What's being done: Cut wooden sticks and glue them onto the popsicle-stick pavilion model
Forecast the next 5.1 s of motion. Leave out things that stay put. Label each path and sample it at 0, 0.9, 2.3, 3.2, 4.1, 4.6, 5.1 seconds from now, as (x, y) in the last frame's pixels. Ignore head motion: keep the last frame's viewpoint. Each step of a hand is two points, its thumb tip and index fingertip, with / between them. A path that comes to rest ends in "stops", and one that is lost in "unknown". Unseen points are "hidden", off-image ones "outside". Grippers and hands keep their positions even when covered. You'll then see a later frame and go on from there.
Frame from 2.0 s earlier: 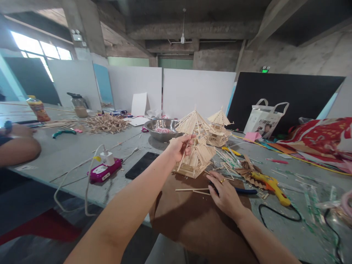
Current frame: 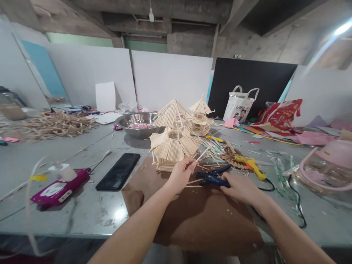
blue-handled cutter: (216, 178) (236, 144) (228, 159) (213, 167) (207, 169) stops
left hand: (197, 163)/(198, 167) (197, 170)/(198, 175) (197, 162)/(198, 166) (197, 165)/(197, 173) (198, 168)/(196, 178) (198, 168)/(198, 176) (198, 166)/(200, 171)
right hand: (223, 187)/(224, 184) (232, 154)/(229, 149) (219, 174)/(210, 170) (217, 177)/(212, 162) (212, 180)/(208, 167) (213, 181)/(208, 168) (212, 179)/(209, 170)

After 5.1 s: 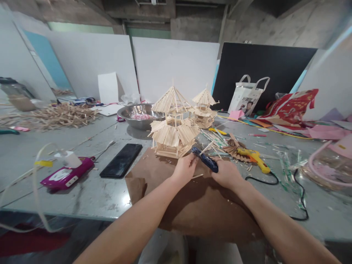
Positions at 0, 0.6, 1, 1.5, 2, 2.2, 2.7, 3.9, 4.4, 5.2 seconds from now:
blue-handled cutter: (207, 160) (217, 175) (216, 174) (214, 171) (223, 161) (223, 152) (216, 154) (221, 156) stops
long wooden stick: (201, 152) (187, 160) (187, 160) (188, 160) (188, 158) (187, 158) (184, 158) hidden hidden (178, 168)
short wooden stick piece: hidden hidden hidden hidden hidden hidden hidden (200, 150) (198, 155) (203, 158)
left hand: (198, 158)/(200, 163) (196, 170)/(196, 171) (195, 172)/(195, 173) (195, 171)/(195, 173) (195, 166)/(192, 170) (194, 167)/(192, 169) (193, 166)/(192, 168) (196, 155)/(199, 162) (200, 156)/(200, 162) (202, 163)/(202, 167)
right hand: (213, 171)/(210, 163) (206, 167)/(217, 180) (213, 177)/(218, 182) (212, 177)/(218, 182) (214, 164)/(220, 170) (220, 159)/(225, 152) (214, 158)/(217, 153) (203, 155)/(201, 155) (202, 156)/(200, 154) (208, 151)/(208, 154)

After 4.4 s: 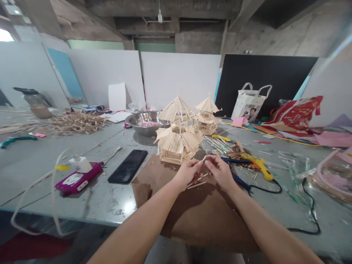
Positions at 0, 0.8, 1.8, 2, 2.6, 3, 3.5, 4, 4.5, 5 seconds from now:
short wooden stick piece: (202, 161) (208, 164) (178, 128) (179, 128) (179, 127) (179, 128) (179, 127) (179, 127) (178, 126) (181, 135)
left hand: (204, 162)/(205, 168) (206, 168)/(206, 173) (175, 123)/(176, 126) (176, 122)/(177, 125) (175, 122)/(177, 124) (176, 122)/(177, 123) (176, 122)/(177, 123) (176, 122)/(177, 123) (176, 122)/(176, 123) (186, 142)/(185, 145)
right hand: (206, 162)/(205, 160) (213, 157)/(213, 160) (206, 165)/(206, 167) (207, 165)/(206, 167) (207, 165)/(206, 167) (206, 166)/(206, 168) (206, 166)/(206, 168) (206, 166)/(206, 169) (205, 167)/(205, 169) (240, 147)/(239, 148)

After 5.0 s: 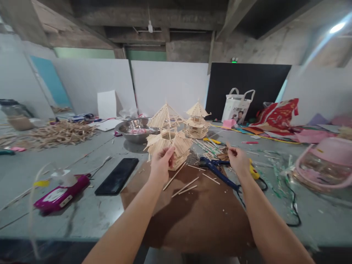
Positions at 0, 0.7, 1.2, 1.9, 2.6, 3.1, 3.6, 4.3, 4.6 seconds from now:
yellow hot glue gun: (252, 169) (240, 160) (238, 160) (220, 153) (202, 166) (202, 165) (202, 164) (203, 164) (205, 162)
short wooden stick piece: (170, 142) (190, 160) (189, 159) stops
left hand: (174, 149)/(174, 152) (185, 165)/(186, 165) (183, 164)/(184, 165) stops
right hand: (229, 150)/(228, 150) (240, 164)/(246, 163) (242, 161)/(244, 159) (217, 160)/(218, 160) (208, 165)/(208, 164) (208, 164)/(207, 162) (210, 161)/(207, 162) (208, 163)/(206, 161) (205, 168)/(206, 162)

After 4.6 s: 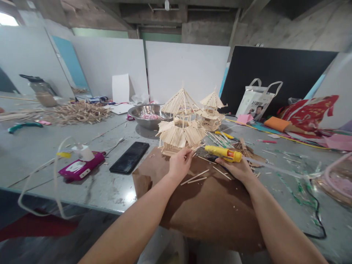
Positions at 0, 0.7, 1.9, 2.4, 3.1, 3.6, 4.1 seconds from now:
yellow hot glue gun: (225, 153) (229, 150) (225, 124) (200, 108) stops
short wooden stick piece: (198, 147) (197, 147) (179, 134) (176, 133) stops
left hand: (192, 153)/(192, 155) (192, 153)/(192, 154) (178, 140)/(177, 145) (173, 139)/(173, 144) stops
right hand: (217, 160)/(218, 154) (220, 156)/(221, 152) (214, 131)/(217, 132) (194, 117)/(198, 117) (194, 117)/(198, 116) stops

